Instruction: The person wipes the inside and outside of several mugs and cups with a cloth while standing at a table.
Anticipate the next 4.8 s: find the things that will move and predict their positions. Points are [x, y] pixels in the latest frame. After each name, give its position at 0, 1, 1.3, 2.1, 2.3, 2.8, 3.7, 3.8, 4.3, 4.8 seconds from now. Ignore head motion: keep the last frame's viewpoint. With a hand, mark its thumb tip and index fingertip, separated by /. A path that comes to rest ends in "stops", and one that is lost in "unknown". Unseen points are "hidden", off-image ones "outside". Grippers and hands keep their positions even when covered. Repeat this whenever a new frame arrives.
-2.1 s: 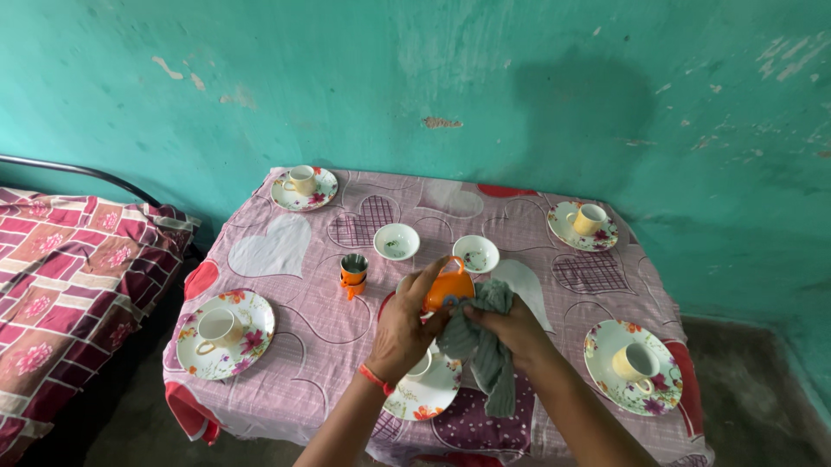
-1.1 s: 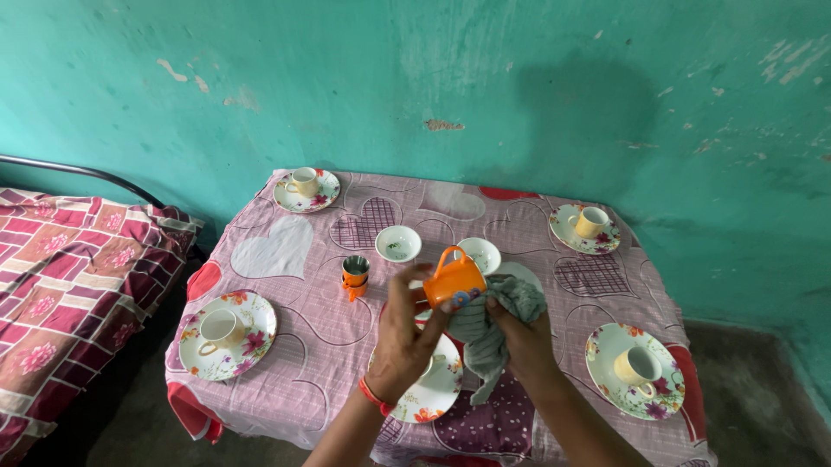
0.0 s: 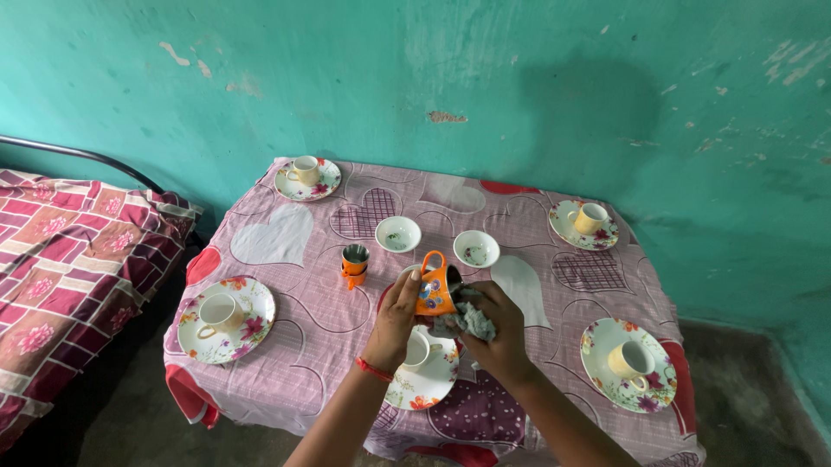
grey-green cloth: [473, 319] [477, 319] [474, 315] [470, 338] [477, 321] [467, 330] [468, 310] [473, 306] [467, 314] [474, 309]
left hand: [412, 274]/[432, 274] [423, 273]/[433, 267] [442, 284]/[433, 264] [451, 295]/[450, 269] [449, 302]/[445, 271] [426, 274]/[440, 296] [415, 261]/[436, 274] [425, 257]/[432, 267] [418, 266]/[439, 283] [421, 269]/[447, 287]
right hand: [455, 324]/[461, 298] [459, 323]/[464, 306] [456, 297]/[460, 283] [461, 308]/[458, 302] [459, 314]/[463, 297] [461, 338]/[454, 308] [452, 313]/[462, 292] [455, 303]/[465, 290] [462, 319]/[461, 293] [462, 321]/[465, 285]

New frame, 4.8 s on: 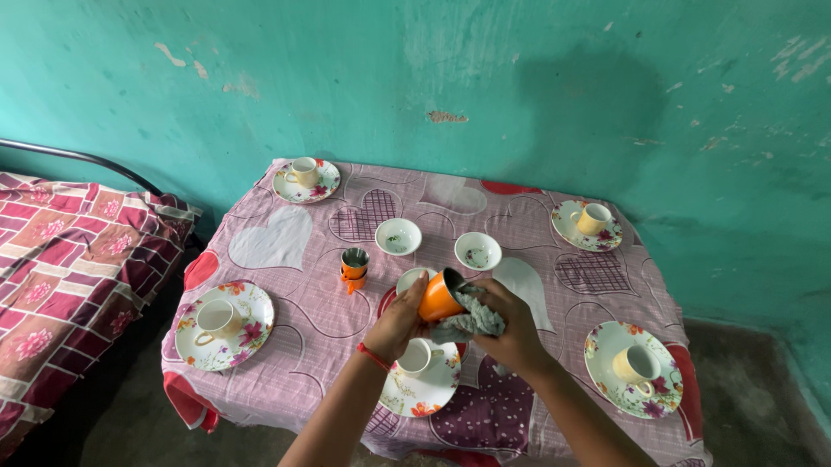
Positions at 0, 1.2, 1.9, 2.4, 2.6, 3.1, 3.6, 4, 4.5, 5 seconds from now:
orange mug with blue print: [441, 296] [450, 292] [463, 274] [452, 287] [453, 285] [465, 279] [461, 282] [456, 284] [451, 285] [450, 290]
grey-green cloth: [475, 318] [475, 331] [486, 323] [490, 312] [498, 314] [495, 326] [494, 331] [492, 331] [489, 312] [503, 321]
left hand: [421, 276]/[448, 293] [452, 303]/[449, 274] [448, 304]/[448, 259] [442, 293]/[444, 272] [451, 298]/[443, 267] [451, 306]/[439, 264] [452, 309]/[450, 267] [453, 311]/[448, 269] [444, 279]/[446, 274] [454, 313]/[442, 272]
right hand: [464, 329]/[467, 293] [463, 326]/[465, 300] [483, 293]/[479, 290] [475, 324]/[477, 293] [481, 323]/[479, 290] [487, 293]/[486, 280] [488, 294]/[484, 285] [485, 293]/[480, 288] [474, 313]/[480, 289] [506, 282]/[497, 278]

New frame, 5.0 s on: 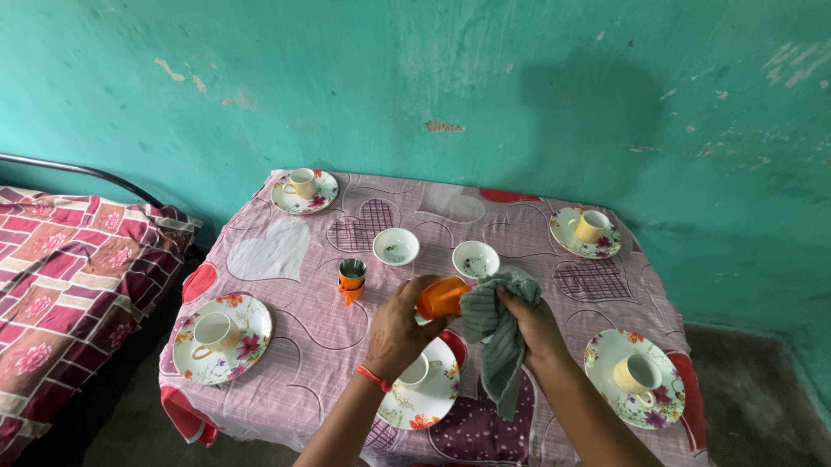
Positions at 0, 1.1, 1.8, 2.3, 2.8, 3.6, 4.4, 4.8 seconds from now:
orange mug with blue print: [443, 298] [435, 306] [420, 284] [439, 291] [446, 294] [430, 306] [421, 319] [423, 320]
grey-green cloth: [497, 328] [519, 322] [473, 314] [461, 323] [485, 336] [470, 324] [463, 327] [453, 341]
left hand: [447, 321]/[435, 280] [434, 323]/[434, 284] [395, 270]/[409, 265] [414, 280]/[437, 282] [446, 309]/[435, 285] [406, 287]/[431, 298] [392, 295]/[417, 300] [394, 300]/[413, 303]
right hand: [500, 290]/[491, 285] [461, 334]/[439, 301] [472, 325]/[475, 288] [458, 341]/[456, 311] [476, 306]/[475, 293] [463, 344]/[450, 309] [457, 335]/[440, 325] [455, 364]/[445, 334]

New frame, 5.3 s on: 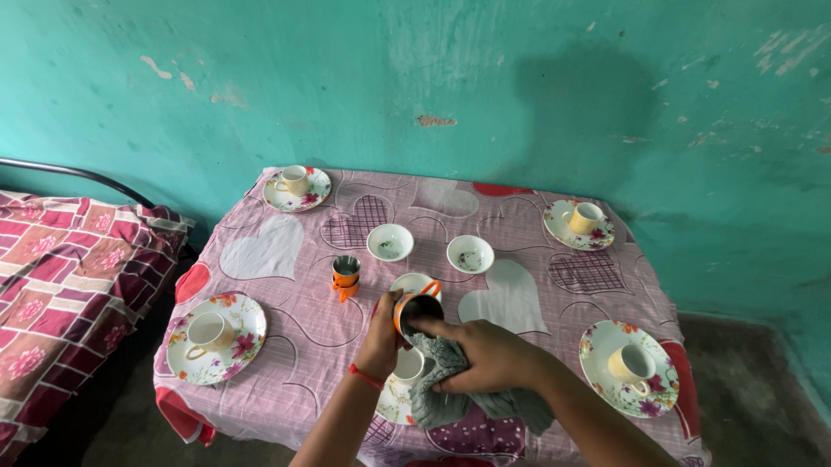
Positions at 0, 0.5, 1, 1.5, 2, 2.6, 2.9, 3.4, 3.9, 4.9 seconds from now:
orange mug with blue print: [418, 314] [421, 318] [424, 317] [424, 294] [421, 295] [436, 275] [430, 289] [429, 295] [433, 293] [431, 304]
grey-green cloth: [449, 385] [446, 358] [454, 359] [449, 315] [458, 308] [473, 305] [465, 306] [464, 307] [467, 313] [464, 328]
left hand: [393, 289]/[420, 298] [401, 286]/[427, 292] [400, 286]/[427, 292] [397, 278]/[420, 286] [398, 275]/[419, 305] [442, 294]/[425, 265] [425, 296]/[427, 294] [411, 288]/[424, 291] [439, 310]/[429, 281] [437, 319]/[430, 286]
right hand: [443, 392]/[420, 331] [454, 381]/[434, 313] [461, 381]/[438, 326] [451, 337]/[451, 288] [455, 320]/[442, 295] [456, 298]/[469, 271] [456, 309]/[456, 284] [454, 315]/[456, 287] [461, 319]/[460, 290] [450, 340]/[453, 308]

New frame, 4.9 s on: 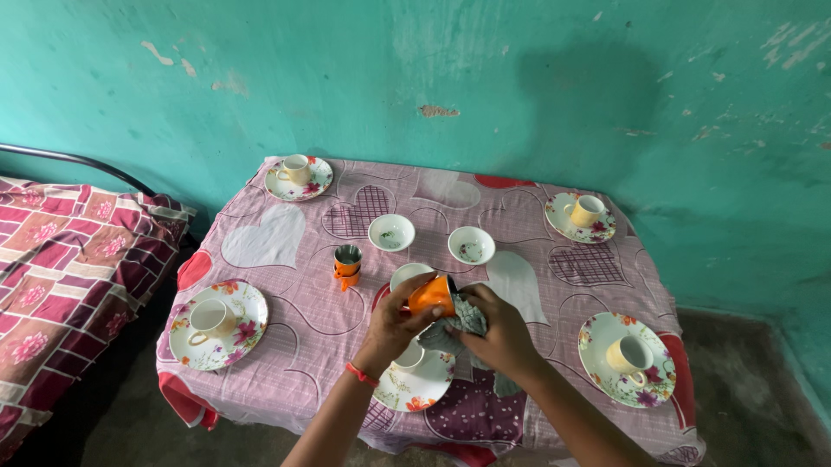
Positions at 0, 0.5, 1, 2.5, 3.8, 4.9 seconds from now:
grey-green cloth: [465, 322] [461, 330] [469, 326] [452, 321] [450, 336] [460, 328]
left hand: [438, 312]/[432, 279] [445, 320]/[434, 291] [413, 291]/[432, 300] [409, 280]/[429, 295] [418, 285]/[416, 294] [414, 282]/[431, 295]

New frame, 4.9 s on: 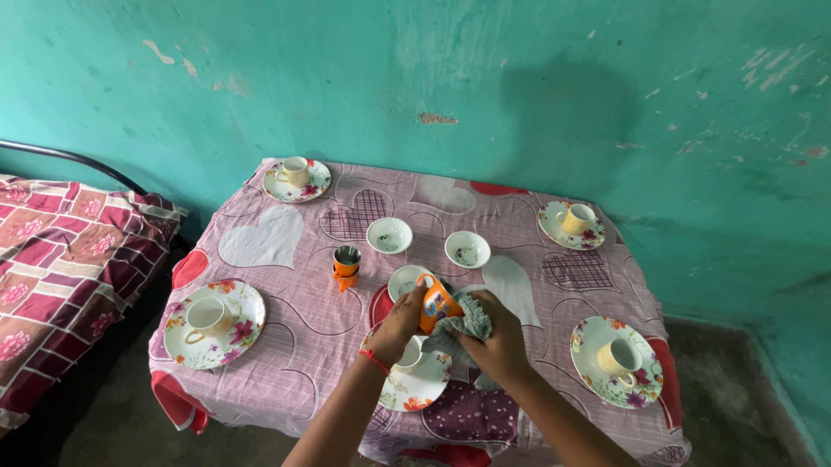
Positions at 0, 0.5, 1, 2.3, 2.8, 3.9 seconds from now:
orange mug with blue print: [438, 305] [443, 292] [432, 299] [415, 287] [404, 285] [408, 298]
grey-green cloth: [467, 324] [468, 341] [462, 327] [431, 337] [416, 325] [430, 343]
left hand: [419, 281]/[433, 295] [433, 299]/[437, 280] [415, 279]/[423, 291] [409, 288]/[408, 281] [388, 271]/[393, 279] [400, 284]/[396, 290]
right hand: [452, 330]/[461, 302] [460, 315]/[460, 306] [450, 330]/[456, 307] [426, 314]/[430, 302] [414, 307]/[419, 302] [418, 324]/[420, 315]

